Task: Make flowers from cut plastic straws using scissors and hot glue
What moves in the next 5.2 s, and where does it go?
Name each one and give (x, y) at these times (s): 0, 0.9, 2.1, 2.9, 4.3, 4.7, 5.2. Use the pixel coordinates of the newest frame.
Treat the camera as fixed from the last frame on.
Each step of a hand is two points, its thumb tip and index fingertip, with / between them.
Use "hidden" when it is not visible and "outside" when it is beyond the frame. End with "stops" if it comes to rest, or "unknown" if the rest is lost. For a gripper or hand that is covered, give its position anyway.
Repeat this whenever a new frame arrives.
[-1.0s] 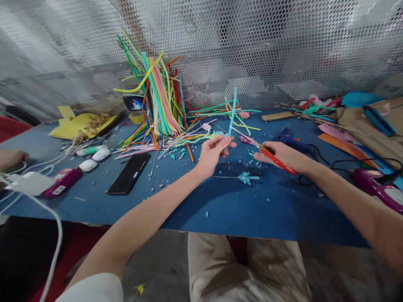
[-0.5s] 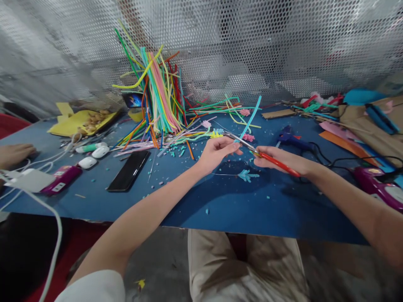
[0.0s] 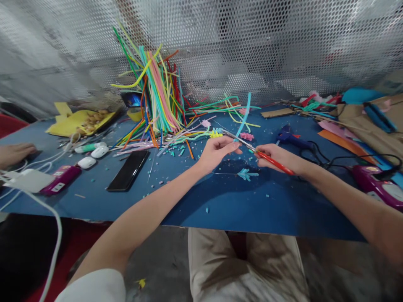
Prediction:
red and yellow scissors: (261, 154) (257, 145) (257, 148) stops
long light blue straw: (245, 117) (233, 131) (233, 131) (233, 131) (237, 107) (272, 123) (266, 126)
short light blue straw piece: hidden (239, 142) (245, 149) (231, 154) stops
short light blue straw piece: hidden (239, 141) (246, 149) hidden (256, 138) (251, 140) (251, 144)
left hand: (240, 144)/(240, 148) (243, 144)/(245, 146) (248, 152)/(249, 156) (227, 141)/(228, 140) (224, 110)/(223, 111) (247, 138)/(245, 140) (251, 149)/(250, 149)
right hand: (257, 165)/(262, 161) (253, 152)/(251, 134) (248, 154)/(244, 145) (264, 139)/(253, 132) (261, 140)/(258, 140) (255, 144)/(253, 144) (253, 148)/(252, 148)

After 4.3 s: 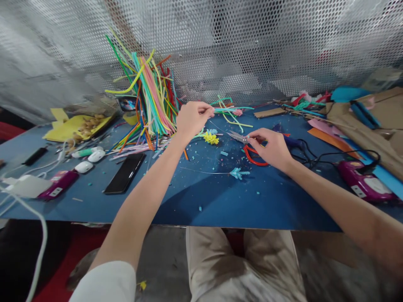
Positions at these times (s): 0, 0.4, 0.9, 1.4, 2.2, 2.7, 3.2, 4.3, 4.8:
red and yellow scissors: (249, 146) (249, 146) (249, 146) (249, 146) (249, 146) (249, 146) (249, 146) (255, 133) (252, 145)
long light blue straw: (225, 110) (257, 124) (251, 127) (255, 132) (255, 129) (252, 128) (248, 128) (222, 111) (215, 109)
short light blue straw piece: (246, 138) (241, 140) (240, 144) (241, 148) (241, 149) (243, 147) (240, 149) (220, 129) (213, 128)
left hand: (214, 112)/(215, 113) (236, 139)/(236, 141) (240, 149)/(241, 149) (242, 153)/(242, 156) (240, 151)/(242, 153) (242, 152)/(246, 154) (242, 153)/(245, 155) (222, 134)/(226, 132) (217, 133)/(220, 132)
right hand: (250, 140)/(248, 140) (244, 144)/(244, 144) (242, 148)/(242, 148) (243, 148)/(240, 147) (243, 145)/(242, 146) (242, 149)/(242, 144) (243, 144)/(241, 143) (252, 141)/(254, 140) (248, 154)/(249, 148)

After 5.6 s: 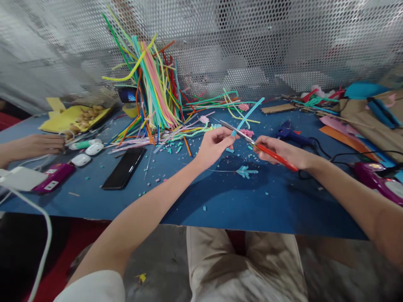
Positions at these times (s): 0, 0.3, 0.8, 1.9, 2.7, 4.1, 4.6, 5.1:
red and yellow scissors: (259, 147) (259, 148) (267, 127) (268, 143) stops
long light blue straw: (247, 115) (244, 114) (239, 125) (239, 125) (248, 120) (236, 156) stops
short light blue straw piece: (234, 133) (233, 133) (229, 122) (261, 136) (269, 128) (241, 159) stops
pink flower on wire stem: (247, 133) (247, 133) (247, 133) (247, 133) (247, 133) (239, 125) (251, 133) (249, 148)
left hand: (238, 138)/(238, 140) (236, 137)/(237, 139) (232, 127)/(232, 132) (254, 146)/(251, 146) (233, 122)/(232, 123) (229, 118)/(231, 119) (237, 134)/(238, 134) (238, 151)/(238, 146)
right hand: (256, 158)/(257, 153) (254, 160)/(256, 152) (265, 138)/(273, 131) (263, 131)/(262, 133) (272, 125)/(271, 129) (263, 146)/(265, 132) (258, 139)/(255, 126) (258, 146)/(249, 145)

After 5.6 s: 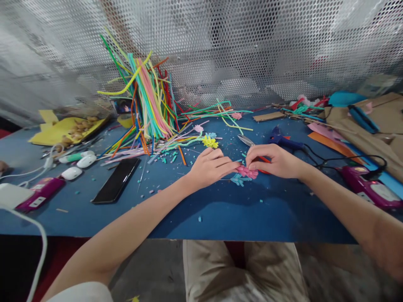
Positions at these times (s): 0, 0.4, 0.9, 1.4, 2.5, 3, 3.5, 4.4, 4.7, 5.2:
pink flower on wire stem: (247, 172) (247, 170) (241, 155) (243, 163) (245, 171) (242, 164) (244, 171) (243, 172) (241, 165) (239, 161)
left hand: (234, 171)/(238, 164) (234, 170)/(237, 164) (231, 162)/(232, 155) (232, 165)/(236, 159) (232, 169)/(238, 164) (230, 164)/(233, 160) (231, 169)/(235, 165) (229, 167)/(236, 164) (228, 164)/(232, 161) (233, 165)/(234, 154)
right hand: (250, 169)/(250, 169) (253, 166)/(250, 164) (254, 160)/(248, 158) (252, 162)/(249, 165) (252, 168)/(250, 170) (254, 168)/(250, 165) (251, 169)/(251, 169) (252, 169)/(251, 170) (254, 164)/(251, 161) (251, 162)/(250, 164)

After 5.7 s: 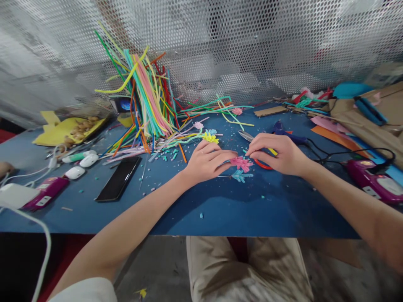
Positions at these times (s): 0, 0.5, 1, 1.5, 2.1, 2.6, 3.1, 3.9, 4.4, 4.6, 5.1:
pink flower on wire stem: (242, 164) (242, 168) (244, 171) (242, 170) (242, 161) (239, 154) (239, 148) (240, 143) stops
left hand: (232, 163)/(236, 157) (235, 168)/(235, 160) (235, 172)/(237, 166) (234, 169)/(236, 163) (235, 164)/(235, 156) (232, 158)/(234, 150) (232, 156)/(234, 150) (232, 157)/(230, 154) (234, 158)/(230, 157) stops
right hand: (253, 159)/(248, 159) (251, 168)/(245, 166) (248, 165)/(245, 167) (250, 170)/(244, 168) (251, 162)/(248, 156) (249, 157)/(246, 155) (255, 146)/(245, 148) (247, 149)/(248, 147) (248, 149)/(251, 152) stops

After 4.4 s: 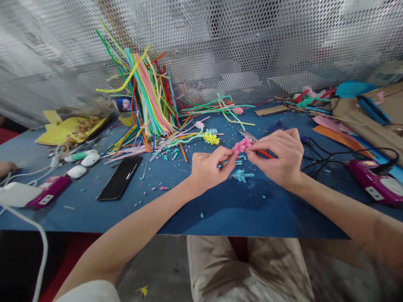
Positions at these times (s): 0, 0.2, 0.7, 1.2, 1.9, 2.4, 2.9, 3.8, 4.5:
pink flower on wire stem: (242, 145) (243, 146) (241, 144) (242, 150) (244, 160) (244, 161) stops
left hand: (235, 157)/(231, 157) (236, 158)/(233, 158) (236, 158)/(233, 158) (229, 152)/(231, 147) (233, 159)/(236, 155) stops
right hand: (249, 149)/(252, 151) (250, 149)/(252, 154) (247, 150)/(251, 153) (260, 145)/(255, 144) (251, 158)/(249, 159) (254, 159)/(249, 156) (256, 158)/(248, 158) (255, 161)/(250, 159) (256, 162)/(251, 158)

